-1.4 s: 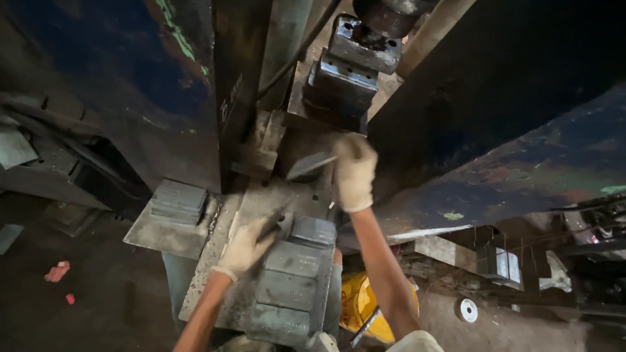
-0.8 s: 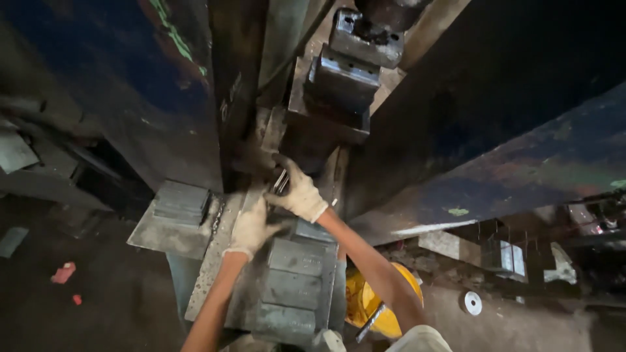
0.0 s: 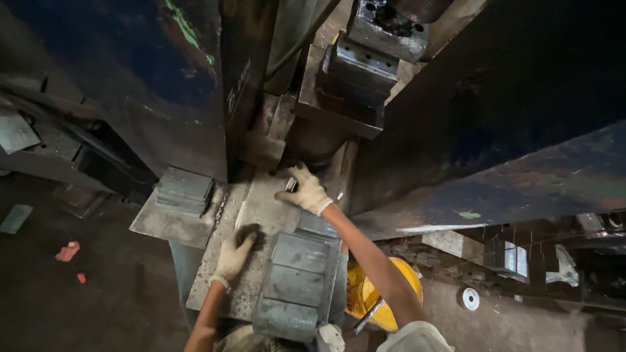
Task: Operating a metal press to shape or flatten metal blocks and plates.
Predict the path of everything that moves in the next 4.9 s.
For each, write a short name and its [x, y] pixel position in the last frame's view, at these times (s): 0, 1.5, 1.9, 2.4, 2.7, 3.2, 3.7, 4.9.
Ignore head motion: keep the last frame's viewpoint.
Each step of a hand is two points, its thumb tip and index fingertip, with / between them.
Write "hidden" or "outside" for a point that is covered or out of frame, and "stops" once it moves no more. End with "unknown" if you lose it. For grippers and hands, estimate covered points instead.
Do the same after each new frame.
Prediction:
gray rectangular metal plate: [291, 185] [345, 162] [408, 68] [373, 58] [377, 60] [373, 52] [366, 59] [366, 59]
left hand: [253, 233]/[256, 226] [327, 166]/[337, 173] [401, 67]/[402, 75] [345, 60]/[341, 31] [351, 61]/[338, 50] [345, 49]/[330, 42] [263, 223]/[263, 216] [275, 243]/[273, 238]
right hand: [278, 198]/[289, 169] [373, 180]/[375, 148] [478, 69]/[459, 52] [437, 58]/[431, 47] [401, 81]/[407, 83] [401, 78]/[409, 73] outside unknown

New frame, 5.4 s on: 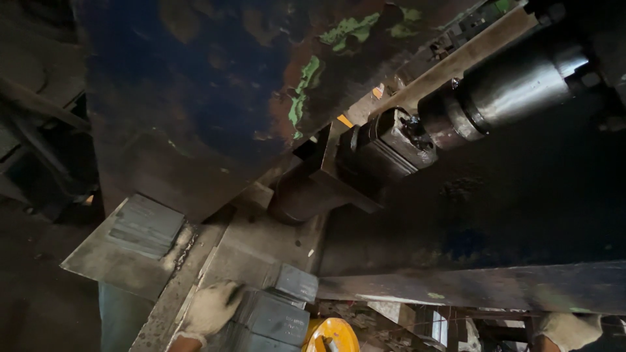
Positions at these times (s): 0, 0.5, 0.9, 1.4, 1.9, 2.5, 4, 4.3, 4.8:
gray rectangular metal plate: [383, 146] [383, 146] [383, 146] [383, 146] [371, 183] [312, 293] [290, 275] stops
left hand: [241, 294]/[240, 286] [237, 291]/[236, 282] [235, 283]/[234, 274] [359, 164]/[357, 132] [349, 187]/[344, 163] [269, 267]/[260, 264] [227, 267]/[225, 268] stops

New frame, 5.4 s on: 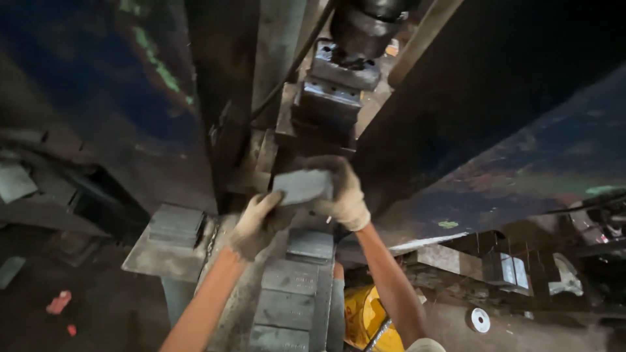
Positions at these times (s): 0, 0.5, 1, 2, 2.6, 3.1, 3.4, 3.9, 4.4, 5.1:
gray rectangular metal plate: [303, 186] [346, 84] [337, 93] [331, 87] stops
left hand: [282, 191]/[296, 196] [331, 82]/[340, 89] [310, 95]/[298, 85] [250, 236]/[249, 229] [255, 264]/[255, 256] [255, 263]/[254, 255] [256, 261]/[254, 255] [255, 261]/[253, 255] [254, 260]/[253, 253] [298, 120]/[286, 101]
right hand: [308, 200]/[317, 162] [416, 69]/[418, 61] [378, 95]/[378, 92] [603, 194]/[616, 191] [614, 197]/[619, 204] outside/[623, 208] outside outside [575, 189]/[593, 190] [383, 163]/[389, 150]

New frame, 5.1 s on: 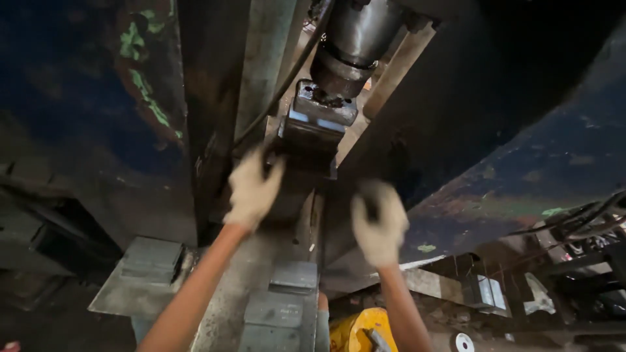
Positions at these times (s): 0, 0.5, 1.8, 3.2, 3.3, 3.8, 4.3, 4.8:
gray rectangular metal plate: [313, 129] [306, 167] [287, 275] stops
gray rectangular metal plate: hidden hidden hidden [259, 231] [254, 229] [327, 142] [308, 132] [308, 134]
left hand: [281, 160]/[271, 143] [284, 176]/[270, 164] [224, 283]/[227, 288] [216, 269]/[217, 263] [231, 246]/[230, 240] [322, 143]/[324, 146] [282, 138]/[273, 121] [284, 133]/[276, 128]
right hand: [361, 198]/[366, 186] [332, 188]/[338, 173] [232, 213]/[233, 211] [247, 244]/[255, 208] [252, 241]/[258, 201] [387, 136]/[383, 129] [351, 118]/[352, 108] [332, 142]/[340, 141]

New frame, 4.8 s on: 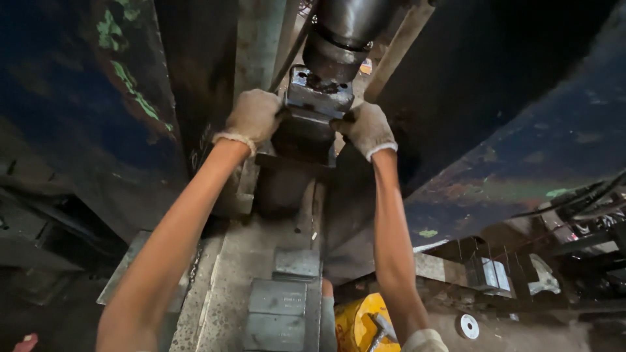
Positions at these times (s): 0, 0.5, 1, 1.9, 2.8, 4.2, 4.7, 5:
gray rectangular metal plate: [310, 116] [313, 115] hidden hidden hidden [309, 249] [299, 261] [295, 257]
left hand: [284, 116]/[276, 112] [242, 260]/[241, 250] [246, 288]/[244, 280] [247, 288]/[247, 279] [246, 287]/[246, 278] [288, 234]/[289, 235] [287, 257]/[274, 258] [251, 264]/[247, 270]
right hand: [334, 124]/[343, 122] [568, 194]/[579, 202] [588, 192]/[603, 187] [591, 190]/[612, 187] [547, 186]/[563, 194] [332, 239]/[325, 242] [313, 251]/[325, 258] [265, 215]/[273, 209]

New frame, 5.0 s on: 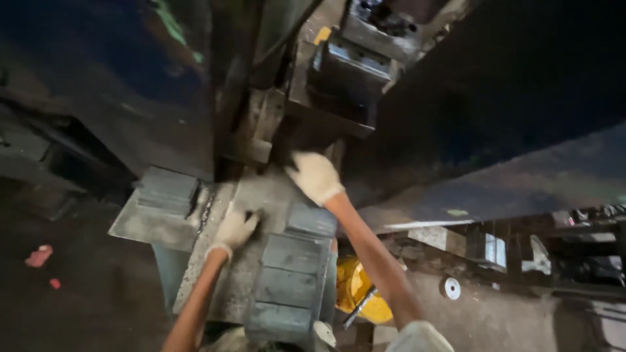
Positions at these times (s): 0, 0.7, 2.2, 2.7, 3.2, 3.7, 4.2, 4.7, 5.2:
gray rectangular metal plate: hidden [254, 149] [369, 61] [356, 51] [353, 43] [351, 52] hidden hidden hidden
left hand: [265, 216]/[259, 220] [246, 224]/[246, 225] [362, 58]/[362, 56] [335, 58]/[321, 47] [330, 49]/[321, 37] [249, 225]/[244, 221] [249, 233]/[246, 226] stops
right hand: [287, 169]/[295, 163] [250, 171]/[255, 132] [453, 55]/[430, 41] [399, 74]/[402, 68] [391, 79]/[402, 84] outside outside outside outside

